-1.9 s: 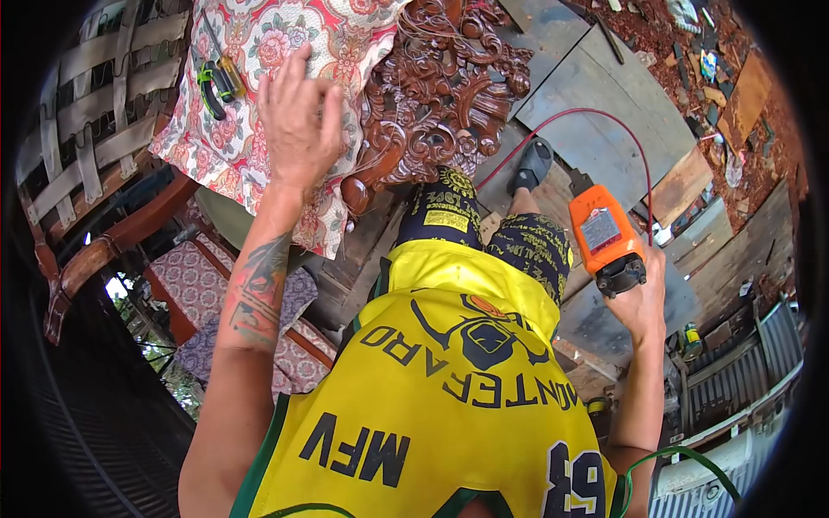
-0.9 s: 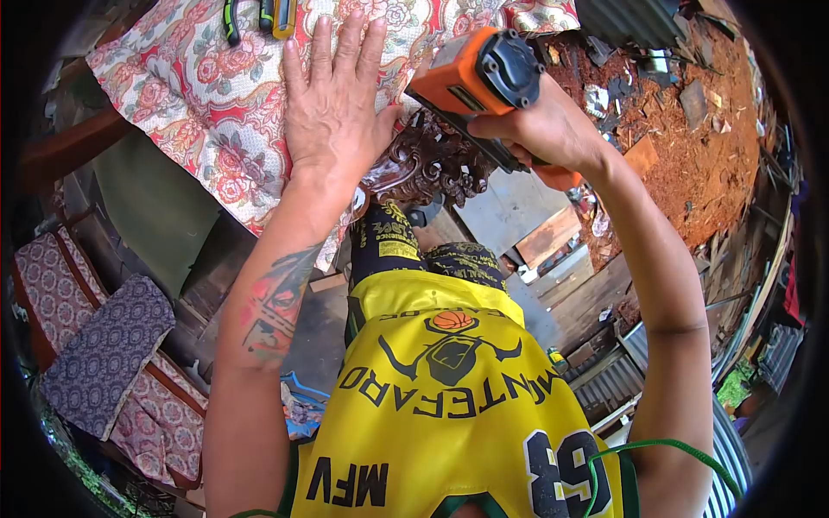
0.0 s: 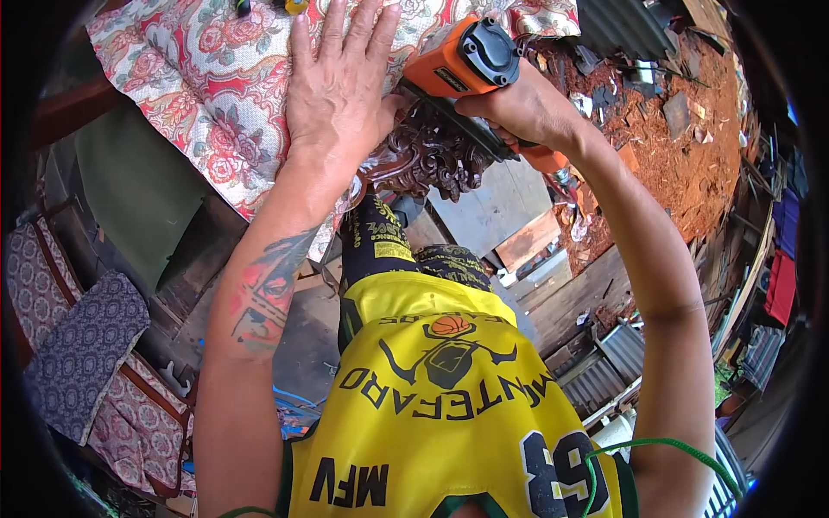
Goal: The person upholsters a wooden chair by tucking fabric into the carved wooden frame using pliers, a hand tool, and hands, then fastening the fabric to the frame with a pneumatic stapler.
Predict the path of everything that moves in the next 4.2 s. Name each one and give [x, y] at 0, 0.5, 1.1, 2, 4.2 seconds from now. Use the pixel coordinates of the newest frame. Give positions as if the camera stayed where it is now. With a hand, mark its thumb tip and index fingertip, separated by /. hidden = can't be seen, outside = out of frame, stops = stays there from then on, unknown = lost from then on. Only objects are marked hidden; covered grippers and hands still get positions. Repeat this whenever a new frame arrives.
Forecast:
orange pneumatic stapler: [466, 73] [454, 77] [535, 276] [557, 254] hidden
left hand: [427, 81]/outside [392, 103]/[407, 10] [387, 167]/[390, 128] [352, 141]/[335, 66] [350, 167]/[340, 157]
right hand: [457, 109]/[453, 81] [453, 113]/[443, 82] [535, 295]/[539, 284] [560, 272]/[562, 263] [512, 2]/outside

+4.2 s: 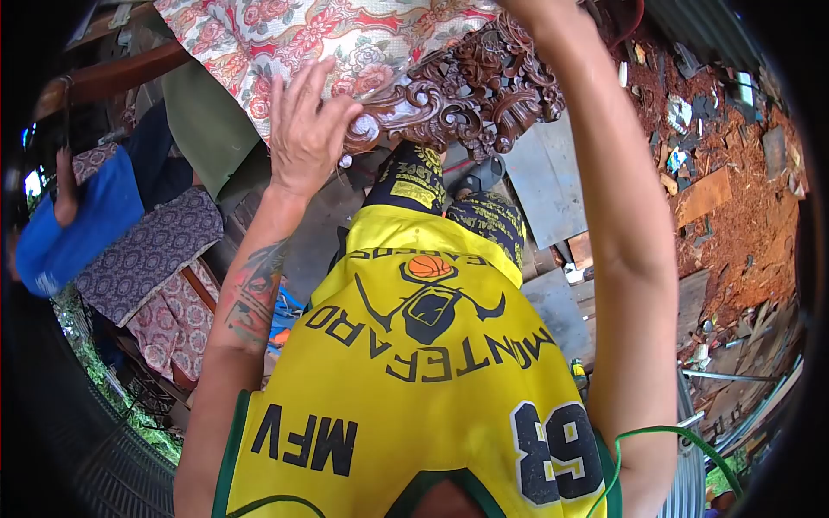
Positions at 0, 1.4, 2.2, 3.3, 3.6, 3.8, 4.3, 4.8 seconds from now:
left hand: [356, 112]/[348, 104] [291, 91]/[273, 64] stops
right hand: outside [468, 114]/[463, 102] [526, 214]/[522, 204] [518, 219]/[515, 211] [514, 206]/[511, 196] [457, 106]/[451, 95] [432, 66]/[410, 52] [428, 99]/[408, 79]

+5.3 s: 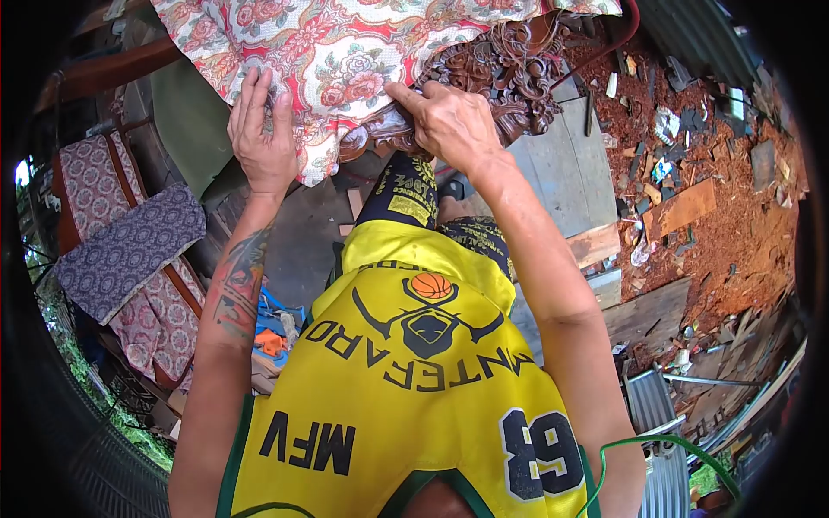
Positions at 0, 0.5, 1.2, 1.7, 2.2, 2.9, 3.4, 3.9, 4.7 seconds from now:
yellow-handled screwdriver: outside outside outside outside outside outside outside [471, 93] [502, 207]
left hand: [287, 95]/[270, 71] [287, 96]/[269, 72] [281, 99]/[267, 76] [281, 100]/[270, 79] [273, 100]/[268, 79] [268, 103]/[271, 78] [268, 104]/[271, 78] [377, 119]/[379, 92] [387, 115]/[398, 87]
right hand: [422, 109]/[391, 86] [422, 113]/[392, 83] [413, 128]/[384, 95] [407, 137]/[381, 97] [412, 122]/[396, 78] [448, 123]/[443, 105] outside [462, 68]/[478, 81] [491, 238]/[501, 232]

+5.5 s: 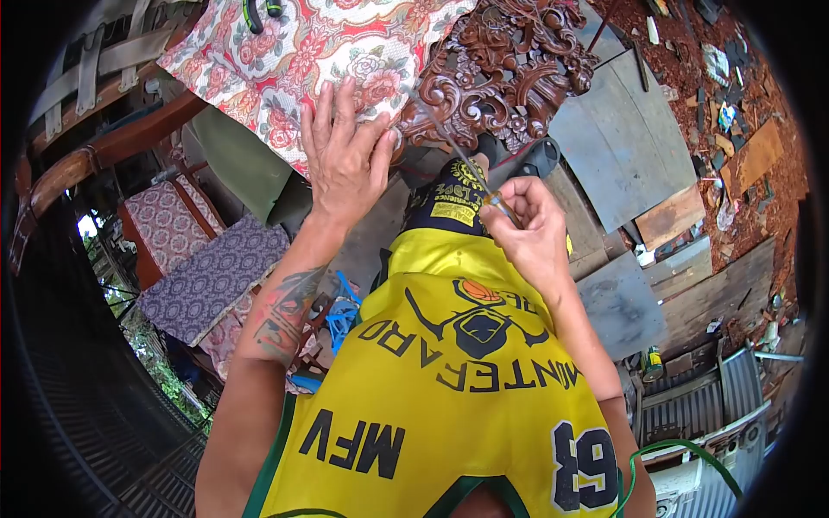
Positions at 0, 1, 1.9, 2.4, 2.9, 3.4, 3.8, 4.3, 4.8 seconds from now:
yellow-handled screwdriver: [479, 179] [512, 195] [420, 171] [413, 171] [405, 173] [406, 170] [404, 171] [398, 149] [394, 156]
left hand: [389, 136]/[387, 115] [348, 119]/[345, 105] [390, 141]/[389, 115] [388, 143]/[387, 115] [382, 141]/[384, 116] [376, 165]/[373, 144] [360, 122]/[421, 176] [404, 144]/[391, 143] [409, 194]/[391, 169]
right hand: [483, 212]/[498, 197] [505, 237]/[501, 221] [417, 198]/[423, 170] [405, 196]/[413, 173] [385, 198]/[400, 174] [386, 196]/[400, 178] [387, 200]/[399, 179] [391, 193]/[395, 188] [382, 200]/[382, 196]

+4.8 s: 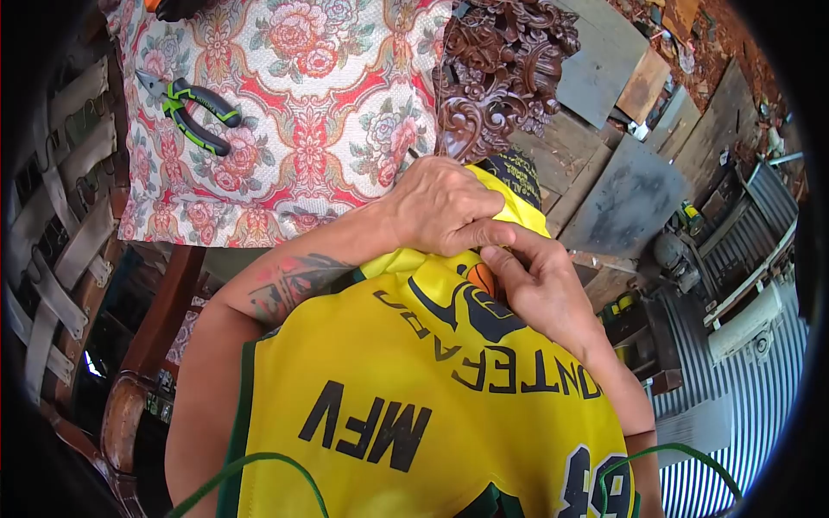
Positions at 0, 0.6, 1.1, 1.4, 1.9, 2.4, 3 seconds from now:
yellow-handled screwdriver: [453, 201] [452, 202] [452, 202] [464, 217] [460, 210] stops
left hand: [507, 238]/[463, 217] [495, 216]/[469, 218] [491, 211]/[469, 215] [492, 209]/[471, 212] [502, 233]/[481, 222] [501, 230]/[477, 220] [502, 231]/[486, 215]
right hand: [485, 255]/[475, 247] [478, 257]/[464, 244] [476, 245]/[466, 233] [477, 245]/[463, 230] [493, 260]/[481, 244] stops

